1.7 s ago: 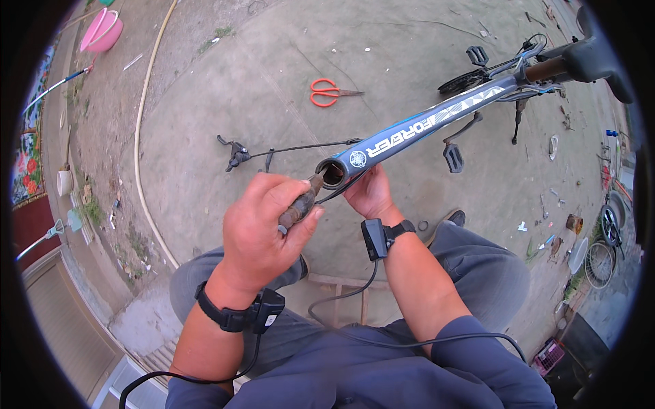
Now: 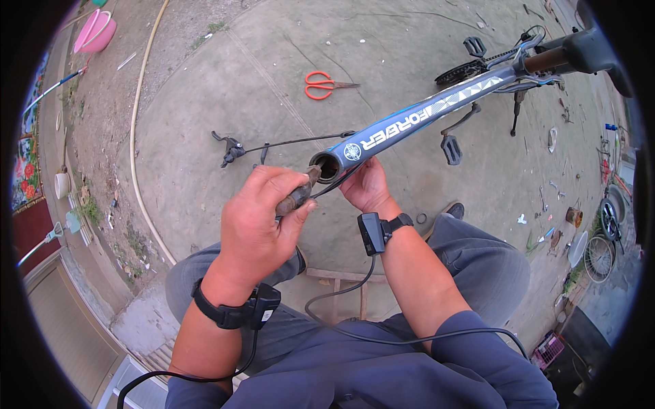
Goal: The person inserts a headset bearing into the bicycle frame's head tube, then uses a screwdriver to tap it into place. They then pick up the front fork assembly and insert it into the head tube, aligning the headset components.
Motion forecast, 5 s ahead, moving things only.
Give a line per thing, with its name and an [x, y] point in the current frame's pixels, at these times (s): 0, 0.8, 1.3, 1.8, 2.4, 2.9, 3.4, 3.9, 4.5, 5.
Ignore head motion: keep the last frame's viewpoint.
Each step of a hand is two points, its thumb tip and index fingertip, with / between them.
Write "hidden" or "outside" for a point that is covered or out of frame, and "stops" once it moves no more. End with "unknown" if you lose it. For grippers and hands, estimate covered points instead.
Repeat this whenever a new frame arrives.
long screwdriver with dark brown handle: [310, 178] [313, 181] [316, 176] [310, 178] [264, 185] [223, 190] [214, 186] [263, 177] [482, 220] [508, 267]
left hand: [309, 204]/[305, 179] [307, 207]/[301, 180] [314, 202]/[310, 179] [307, 196]/[299, 173] [231, 196]/[215, 175] [152, 201]/[154, 183] [131, 203]/[146, 187] [180, 197]/[199, 186] [424, 268]/[440, 245] [448, 297]/[450, 279]
right hand: [364, 147]/[344, 140] [363, 147]/[342, 142] [361, 147]/[343, 145] [361, 145]/[341, 143] [378, 157]/[351, 160] [405, 160]/[379, 160] [427, 167]/[410, 165] [381, 244]/[364, 224] [449, 272]/[439, 250] [497, 294]/[490, 271]

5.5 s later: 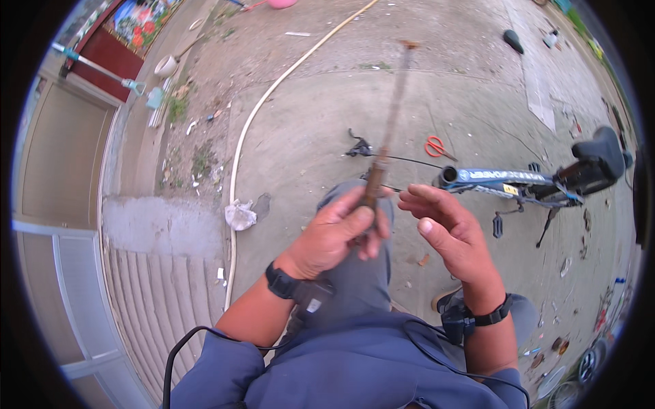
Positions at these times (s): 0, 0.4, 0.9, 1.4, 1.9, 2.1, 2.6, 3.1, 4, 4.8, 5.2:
long screwdriver with dark brown handle: [381, 162] [258, 198] [245, 243] [259, 251] [266, 261] [267, 266] [267, 182] [434, 110] [444, 142] [450, 164] [450, 165]
left hand: [366, 208]/[384, 193] [264, 221]/[269, 220] [252, 255]/[256, 257] [272, 261]/[271, 266] [279, 273]/[278, 278] [281, 278]/[279, 283] [263, 214]/[267, 206] [398, 129]/[400, 106] [429, 148]/[430, 122] [446, 174]/[454, 160] [446, 175]/[454, 162]
right hand: [426, 223]/[415, 189] [421, 193]/[419, 178] [408, 177]/[409, 170] [398, 182]/[401, 176] [399, 187]/[400, 180] [408, 190]/[407, 182] [464, 217]/[459, 204] [515, 235]/[506, 225] [502, 223]/[493, 218] [493, 221]/[484, 219] [493, 219]/[484, 217]

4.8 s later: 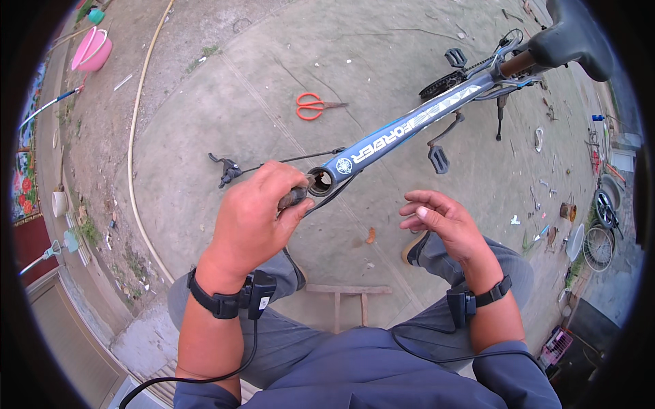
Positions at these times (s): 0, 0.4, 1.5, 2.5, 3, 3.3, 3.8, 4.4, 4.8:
long screwdriver with dark brown handle: [302, 189] [303, 190] [303, 181] [302, 173] [291, 177] [274, 189] [168, 237] [164, 313] [200, 319]
left hand: [305, 206]/[301, 184] [306, 204]/[304, 185] [304, 195]/[299, 173] [309, 186]/[296, 164] [295, 188]/[278, 168] [268, 200]/[248, 176] [118, 257]/[107, 244] [152, 334]/[154, 333] [194, 336]/[197, 336]

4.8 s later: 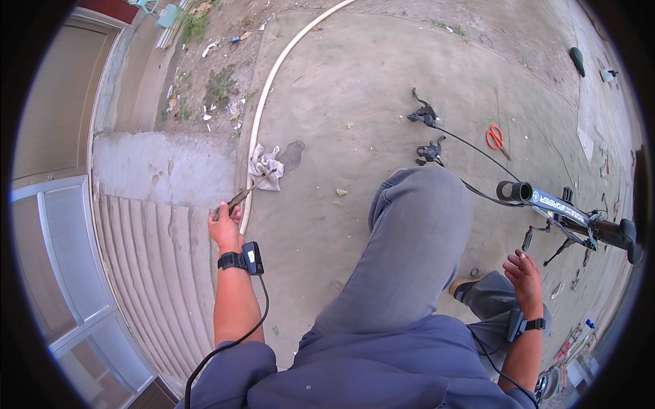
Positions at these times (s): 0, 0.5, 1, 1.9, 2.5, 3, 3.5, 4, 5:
long screwdriver with dark brown handle: [246, 192] [249, 206] [249, 205] [243, 209] [258, 116] [584, 178] [569, 182] [551, 186] [536, 184]
left hand: [223, 202]/[221, 205] [236, 217]/[234, 218] [245, 219]/[236, 214] [241, 223]/[232, 217] [213, 141]/[199, 132] [582, 174]/[591, 132] [563, 193]/[572, 162] [544, 195]/[559, 181] [530, 194]/[539, 174]
right hand: [523, 254]/[516, 250] [521, 250]/[515, 246] [519, 252]/[512, 247] [514, 256]/[507, 251] [524, 255]/[516, 247] [541, 259]/[533, 247] [543, 260]/[537, 249] [544, 256]/[537, 244] [544, 252]/[537, 242]

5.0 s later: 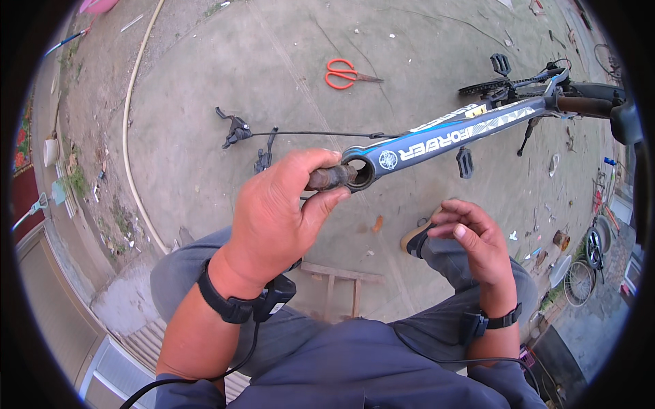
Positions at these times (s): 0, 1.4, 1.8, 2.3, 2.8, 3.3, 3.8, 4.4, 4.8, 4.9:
long screwdriver with dark brown handle: [340, 176] [348, 170] [354, 191] [354, 188] [360, 185] [353, 168] [352, 175] [346, 182] [342, 182] [342, 188]
left hand: [342, 195]/[332, 161] [335, 197]/[324, 169] [336, 219]/[332, 199] [335, 214]/[333, 193] [332, 205]/[344, 179] [325, 192]/[329, 161] [337, 191]/[329, 155] [336, 193]/[332, 159] [341, 190]/[341, 157] [343, 191]/[345, 161]

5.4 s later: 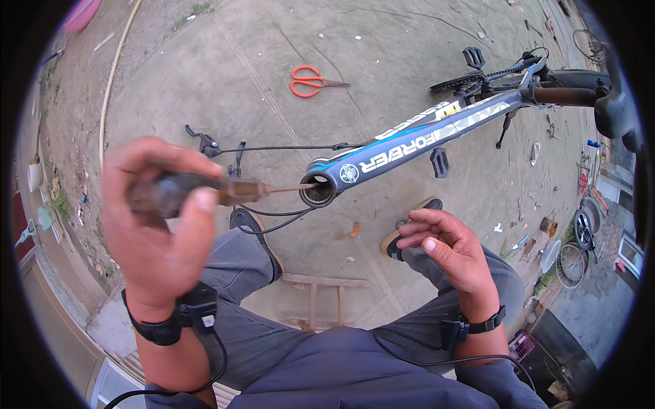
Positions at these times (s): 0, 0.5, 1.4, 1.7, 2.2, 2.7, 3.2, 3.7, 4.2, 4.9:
long screwdriver with dark brown handle: [237, 190] [135, 112] [151, 177] [151, 177] [151, 177] [151, 177] hidden hidden hidden hidden
left hand: [203, 191]/[174, 142] [69, 150]/[78, 142] [121, 250]/[120, 248] [131, 287]/[124, 269] [190, 304]/[174, 282] [214, 307]/[190, 277] [467, 371]/[463, 353] [603, 244]/[598, 229] [624, 174]/[620, 165] [613, 156]/[610, 150]
right hand: [423, 244]/[412, 214] [420, 253]/[408, 223] [440, 257]/[429, 227] [505, 285]/[499, 248] [456, 260]/[442, 237] [448, 268]/[429, 256] [498, 351]/[487, 346] [523, 350]/[513, 347] [569, 301]/[563, 299] [592, 262]/[588, 260]

